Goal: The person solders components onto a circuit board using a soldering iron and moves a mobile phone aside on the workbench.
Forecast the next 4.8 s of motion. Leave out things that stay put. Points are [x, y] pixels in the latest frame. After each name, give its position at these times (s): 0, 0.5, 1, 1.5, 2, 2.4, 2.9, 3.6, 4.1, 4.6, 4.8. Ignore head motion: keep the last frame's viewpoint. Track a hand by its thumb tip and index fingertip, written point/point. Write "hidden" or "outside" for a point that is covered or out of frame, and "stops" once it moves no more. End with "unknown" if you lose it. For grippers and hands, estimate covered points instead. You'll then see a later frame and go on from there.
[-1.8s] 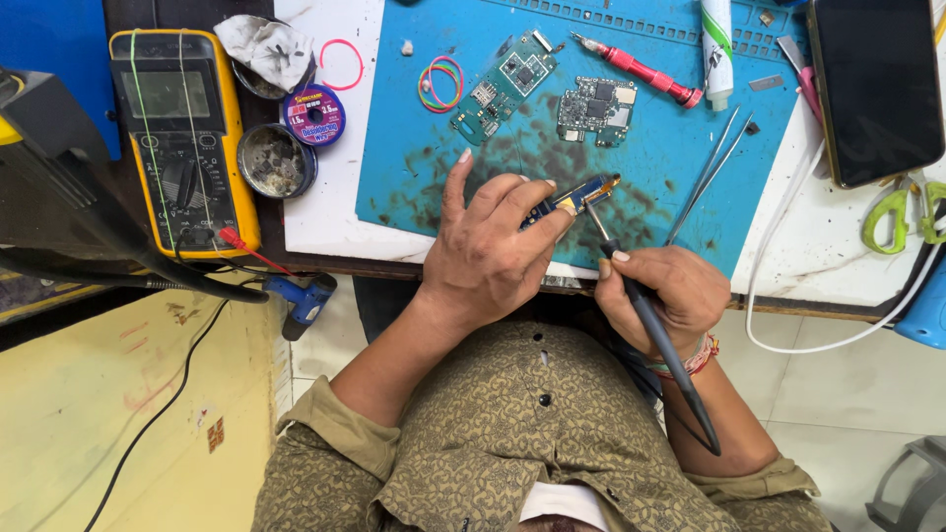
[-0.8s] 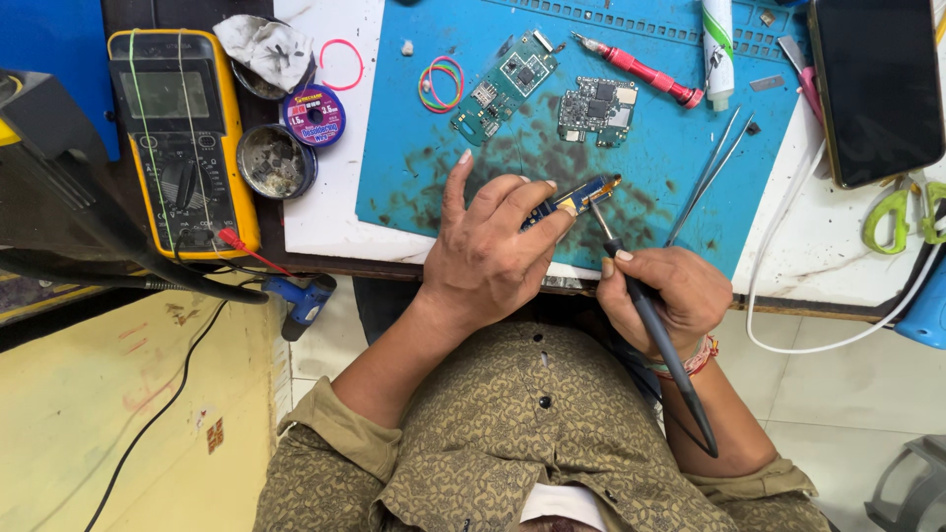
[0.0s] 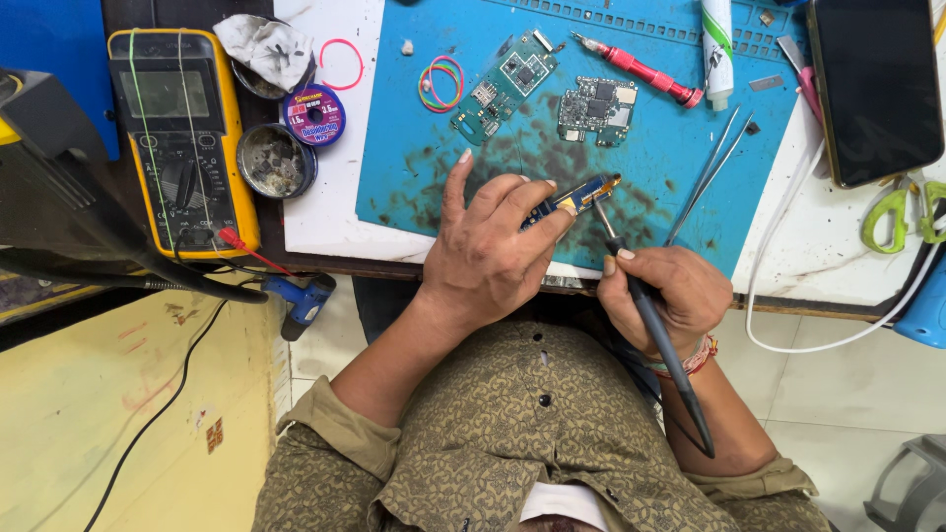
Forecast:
black soldering iron: [652, 319] [652, 319] [653, 318] [653, 319] [655, 320] [817, 362] [858, 249] [902, 127] outside outside outside
blue circuit board: [569, 201] [569, 200] [569, 200] [569, 200] [571, 200] [567, 207] [562, 209] [561, 211] [559, 212] [533, 252] [533, 252]
smartphone: [878, 89] [878, 89] [878, 89] [878, 89] [878, 89] [878, 89] [878, 89] [883, 61] stops
left hand: [555, 236]/[568, 212] [555, 235]/[568, 212] [555, 234]/[569, 211] [554, 235]/[568, 211] [555, 233]/[570, 210] [552, 237]/[567, 211] [550, 239]/[566, 213] [549, 238]/[565, 211] [549, 238]/[566, 210] [544, 293]/[521, 224] [429, 409]/[362, 342]
right hand: [612, 257]/[628, 255] [614, 255]/[629, 253] [616, 254]/[630, 252] [617, 255]/[631, 253] [620, 254]/[633, 252] [740, 252]/[763, 234] [857, 196]/outside [838, 124]/outside [884, 121]/[859, 110] [861, 142]/[851, 104] [889, 109]/[871, 90]

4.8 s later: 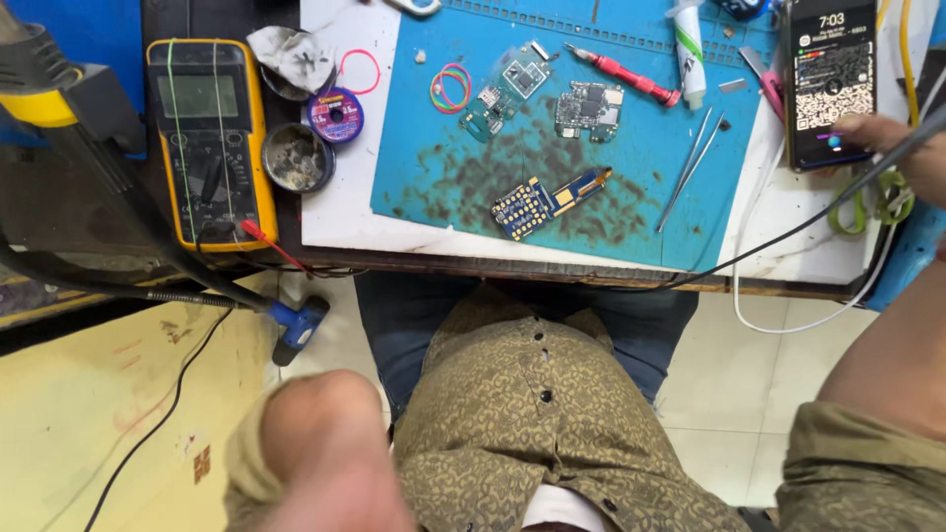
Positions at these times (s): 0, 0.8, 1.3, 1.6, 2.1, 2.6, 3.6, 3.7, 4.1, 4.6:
black soldering iron: [911, 143] [886, 203] [896, 146] [900, 160] [852, 153] [839, 228] [791, 273] [759, 283] [681, 304] [675, 299]
blue circuit board: [548, 202] [550, 196] [553, 199] [554, 201] [553, 200] [552, 197] [572, 204] [577, 199] stops
left hand: [466, 343]/[411, 276] [541, 213]/[530, 166] [543, 216]/[533, 171] [544, 217]/[535, 172] [546, 223]/[538, 171] [544, 220]/[537, 168] [562, 225]/[560, 169] [564, 225]/[563, 171] [568, 227]/[565, 192] unknown
right hand: [848, 115]/[831, 101] [856, 138]/[863, 125] [808, 138]/[796, 123] [818, 131]/[822, 111] [784, 158]/[877, 120] [834, 183]/[864, 167] [777, 224]/[811, 188] [740, 237]/[769, 188] [644, 248]/[657, 237] [630, 245]/[645, 238]

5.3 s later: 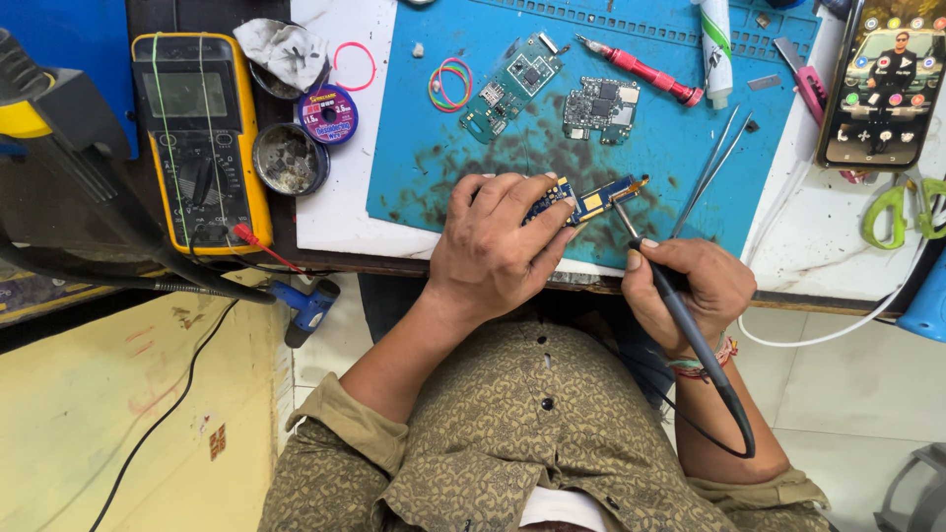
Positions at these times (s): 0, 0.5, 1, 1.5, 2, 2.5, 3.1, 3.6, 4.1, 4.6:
blue circuit board: [582, 207] [582, 207] [582, 206] [583, 207] [583, 207] [583, 207] [577, 201] [585, 209] [605, 259] [607, 259]
right hand: [635, 251]/[651, 246] [635, 251]/[650, 245] [635, 252]/[648, 246] [638, 252]/[651, 248] [637, 250]/[650, 246] [636, 249]/[650, 247] [647, 255]/[661, 251] [646, 255]/[659, 249] [653, 249]/[671, 243] [662, 249]/[681, 240]

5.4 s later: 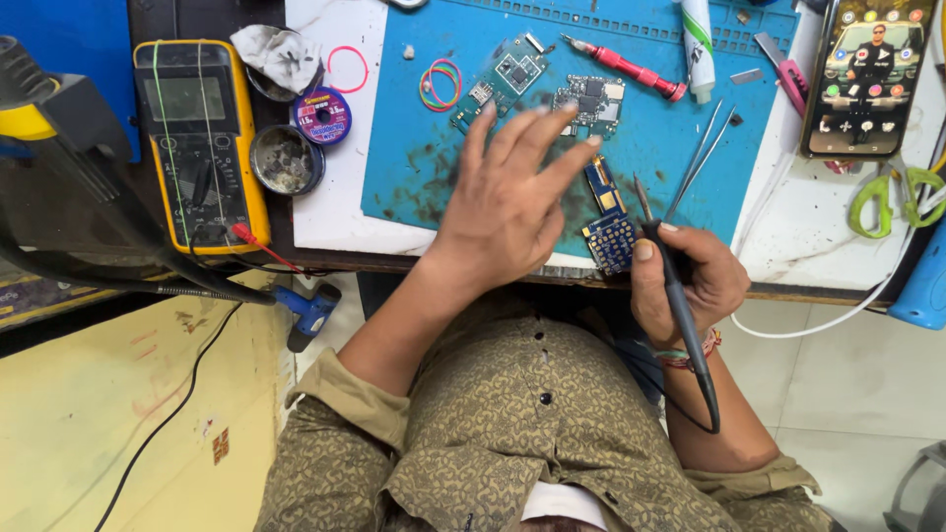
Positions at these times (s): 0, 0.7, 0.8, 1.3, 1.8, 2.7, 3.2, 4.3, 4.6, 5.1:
left hand: [558, 202]/[588, 144] [557, 218]/[570, 179] [557, 217]/[570, 179] [557, 219]/[569, 181] [560, 219]/[565, 189] stops
right hand: [647, 241]/[665, 230] [617, 242]/[635, 234] [617, 243]/[633, 234] [617, 243]/[632, 236] [617, 244]/[632, 235] [615, 242]/[629, 233] [613, 241]/[629, 232] [609, 240]/[625, 229] stops

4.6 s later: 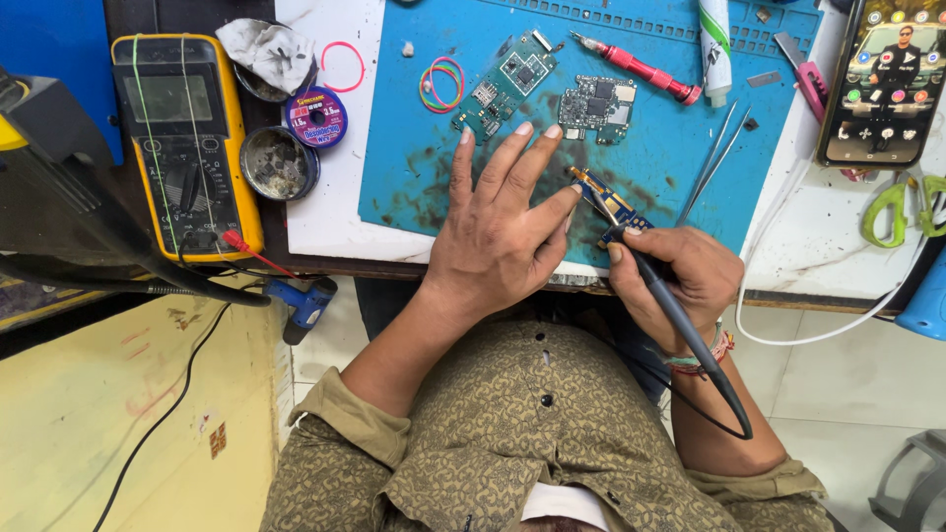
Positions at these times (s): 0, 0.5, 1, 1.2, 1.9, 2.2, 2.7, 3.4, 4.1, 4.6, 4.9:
black soldering iron: [670, 304] [670, 304] [669, 303] [668, 303] [667, 302] [667, 302] [666, 302] [667, 302] [691, 313] [912, 216] [873, 191]
right hand: [615, 245]/[632, 234] [613, 245]/[630, 234] [611, 244]/[631, 231] [611, 244]/[631, 232] [610, 243]/[630, 231] [610, 243]/[629, 231] [609, 243]/[628, 230] [609, 244]/[629, 232] [648, 247]/[658, 227] [885, 169]/[938, 121] [849, 163]/[900, 120]

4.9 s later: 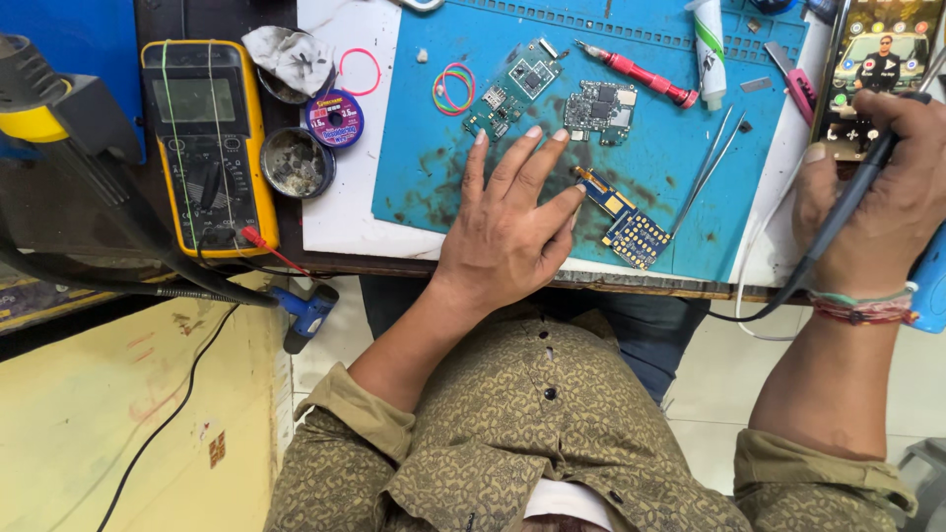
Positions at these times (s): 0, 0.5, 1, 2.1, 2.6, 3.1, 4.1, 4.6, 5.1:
black soldering iron: [856, 189] [723, 295] [688, 306] [688, 306] [687, 305] stops
right hand: [833, 164]/[878, 124] [697, 241]/[708, 200] [633, 245]/[653, 237] [632, 245]/[650, 239] [630, 245]/[647, 237] stops

